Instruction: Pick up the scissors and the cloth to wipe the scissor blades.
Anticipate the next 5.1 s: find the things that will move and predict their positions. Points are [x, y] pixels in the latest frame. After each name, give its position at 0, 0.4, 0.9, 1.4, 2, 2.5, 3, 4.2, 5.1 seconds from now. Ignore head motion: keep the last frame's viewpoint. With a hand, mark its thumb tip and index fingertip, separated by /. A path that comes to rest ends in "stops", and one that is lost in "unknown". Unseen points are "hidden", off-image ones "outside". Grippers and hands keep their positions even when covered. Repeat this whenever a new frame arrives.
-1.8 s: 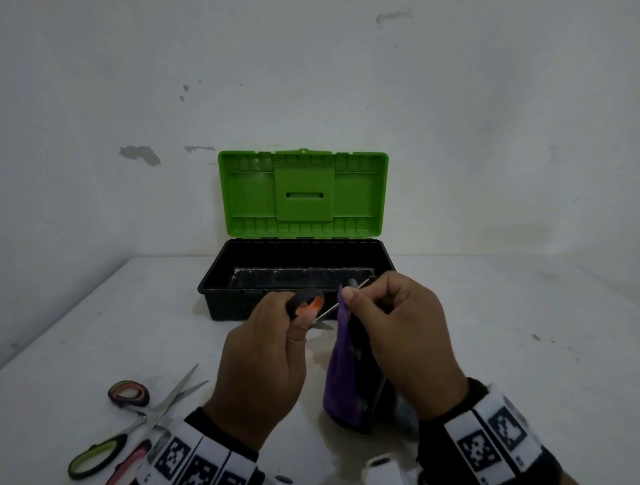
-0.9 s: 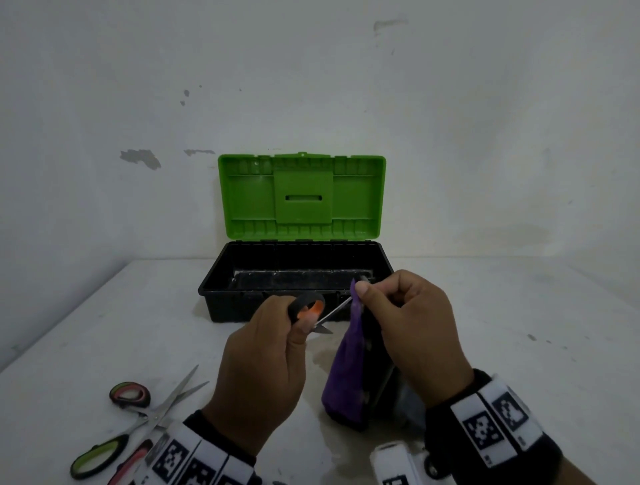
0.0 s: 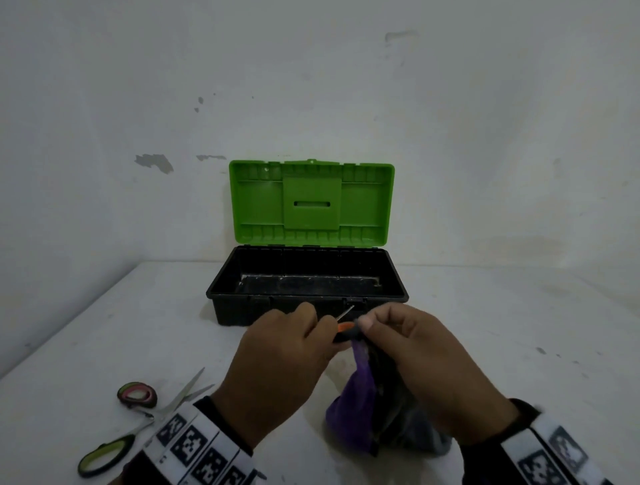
orange and black scissors: [341, 324] [337, 312] [323, 307] [316, 316] [322, 320] [323, 320] [327, 328] stops
purple and grey cloth: [375, 405] [371, 408] [354, 416] [348, 425] [352, 412] [352, 416] [356, 412] [369, 390] [367, 411]
left hand: [346, 335]/[320, 339] [362, 342]/[337, 322] [337, 319]/[299, 289] [350, 349]/[289, 341] [352, 359]/[297, 346] [339, 349]/[307, 347] [361, 366]/[306, 352] [363, 371]/[303, 355] [362, 368]/[301, 354]
right hand: [361, 317]/[357, 336] [360, 328]/[356, 343] [359, 346]/[359, 342] [360, 373]/[362, 359] [346, 324]/[356, 321] [325, 344]/[331, 326] [346, 321]/[353, 328] [369, 296]/[376, 311] [345, 333]/[352, 338]

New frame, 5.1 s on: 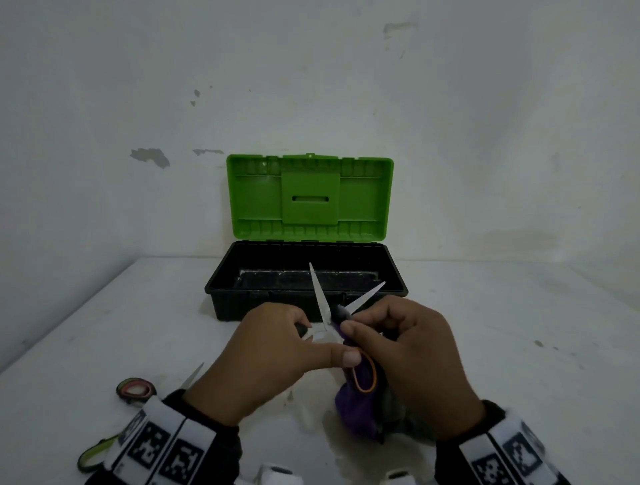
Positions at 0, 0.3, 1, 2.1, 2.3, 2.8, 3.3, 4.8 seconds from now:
orange and black scissors: [329, 324] [328, 324] [327, 326] [327, 322] [331, 323] [331, 322] [331, 324] [345, 295]
purple and grey cloth: [368, 405] [369, 398] [379, 385] [385, 371] [362, 398] [369, 382] [374, 379] [367, 392]
left hand: [364, 362]/[301, 348] [366, 367]/[294, 347] [361, 370]/[292, 347] [359, 351]/[298, 337] [357, 343]/[311, 340] [360, 358]/[307, 345] [362, 367]/[309, 351] [314, 303]/[311, 283]
right hand: [346, 327]/[353, 332] [361, 305]/[368, 317] [368, 302]/[377, 314] [374, 292]/[380, 301] [346, 308]/[352, 319] [364, 294]/[371, 310] [374, 292]/[379, 312] [362, 330]/[355, 341]

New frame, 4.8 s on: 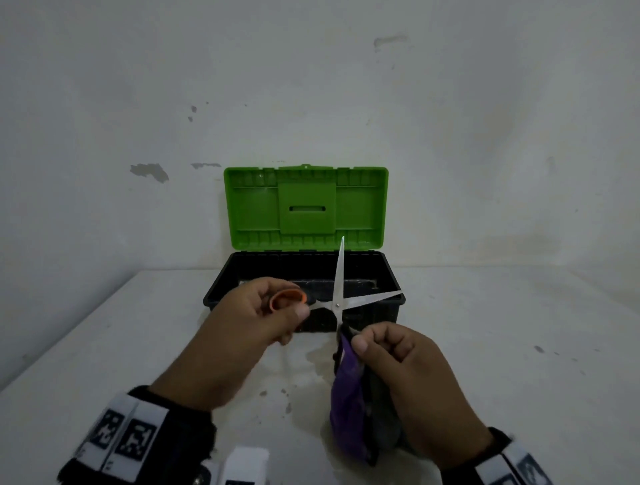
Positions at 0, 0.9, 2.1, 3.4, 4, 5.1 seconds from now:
orange and black scissors: [338, 305] [314, 327] [320, 333] [322, 339] [318, 335] [329, 337]
purple and grey cloth: [362, 402] [405, 391] [349, 403] [370, 389] [380, 378] [365, 390]
left hand: [308, 313]/[305, 294] [275, 294]/[295, 292] [282, 296]/[302, 304] [289, 297]/[307, 308] [300, 297]/[310, 308] [323, 325]/[329, 330]
right hand: [356, 339]/[350, 351] [430, 308]/[427, 327] [336, 313]/[343, 327] [369, 290]/[376, 310] [372, 295]/[378, 310] [359, 300]/[367, 318]

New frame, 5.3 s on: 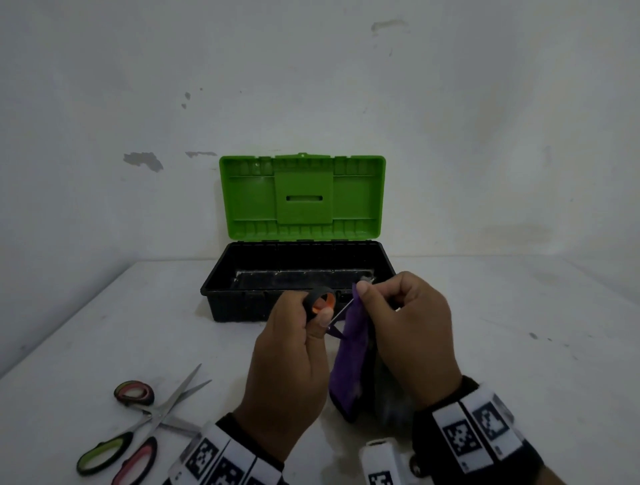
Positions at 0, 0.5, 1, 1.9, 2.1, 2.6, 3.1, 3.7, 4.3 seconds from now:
orange and black scissors: [329, 322] [327, 322] [335, 313] [330, 324] [327, 327] [321, 323] [319, 328] stops
purple and grey cloth: [364, 370] [360, 373] [369, 367] [371, 384] [369, 387] [363, 376] [365, 371] [363, 375] [367, 376]
left hand: [324, 312]/[329, 312] [322, 311]/[324, 311] [331, 304]/[330, 310] [300, 285]/[320, 291] [302, 287]/[321, 292] [299, 289]/[313, 300] [300, 295]/[316, 302] stops
right hand: [361, 283]/[370, 301] [355, 289]/[364, 309] [370, 276]/[375, 296] [341, 313]/[354, 314] [339, 311]/[352, 316] [355, 286]/[370, 298] [356, 290]/[369, 302] stops

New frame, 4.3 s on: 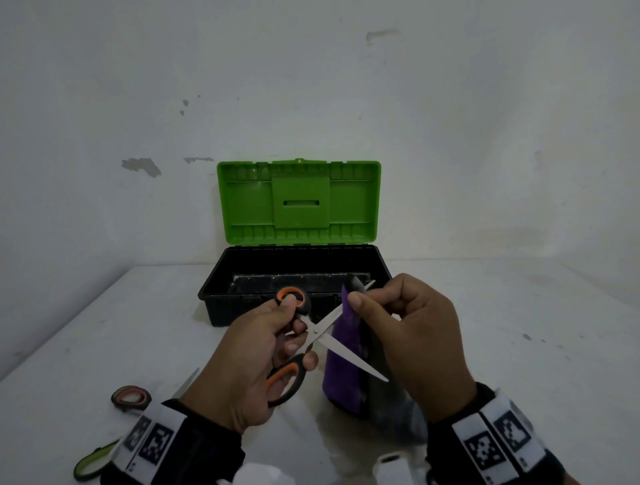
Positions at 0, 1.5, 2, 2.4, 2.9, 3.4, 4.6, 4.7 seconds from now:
orange and black scissors: [315, 332] [324, 354] [328, 365] [336, 363] [323, 340] [331, 333] [293, 313] [296, 312]
purple and grey cloth: [364, 378] [366, 403] [374, 402] [403, 392] [423, 357] [371, 394] [415, 389] [415, 395]
left hand: [296, 299]/[313, 306] [321, 318]/[327, 334] [320, 314]/[326, 330] [325, 311]/[333, 326] [292, 303]/[309, 308] [296, 295]/[315, 305] [249, 291]/[269, 292] [254, 293]/[271, 293]
right hand: [353, 298]/[366, 309] [339, 379]/[337, 361] [348, 359]/[347, 363] [392, 347]/[392, 359] [421, 296]/[418, 322] [350, 342]/[351, 341] [413, 342]/[414, 350] [412, 347]/[416, 351]

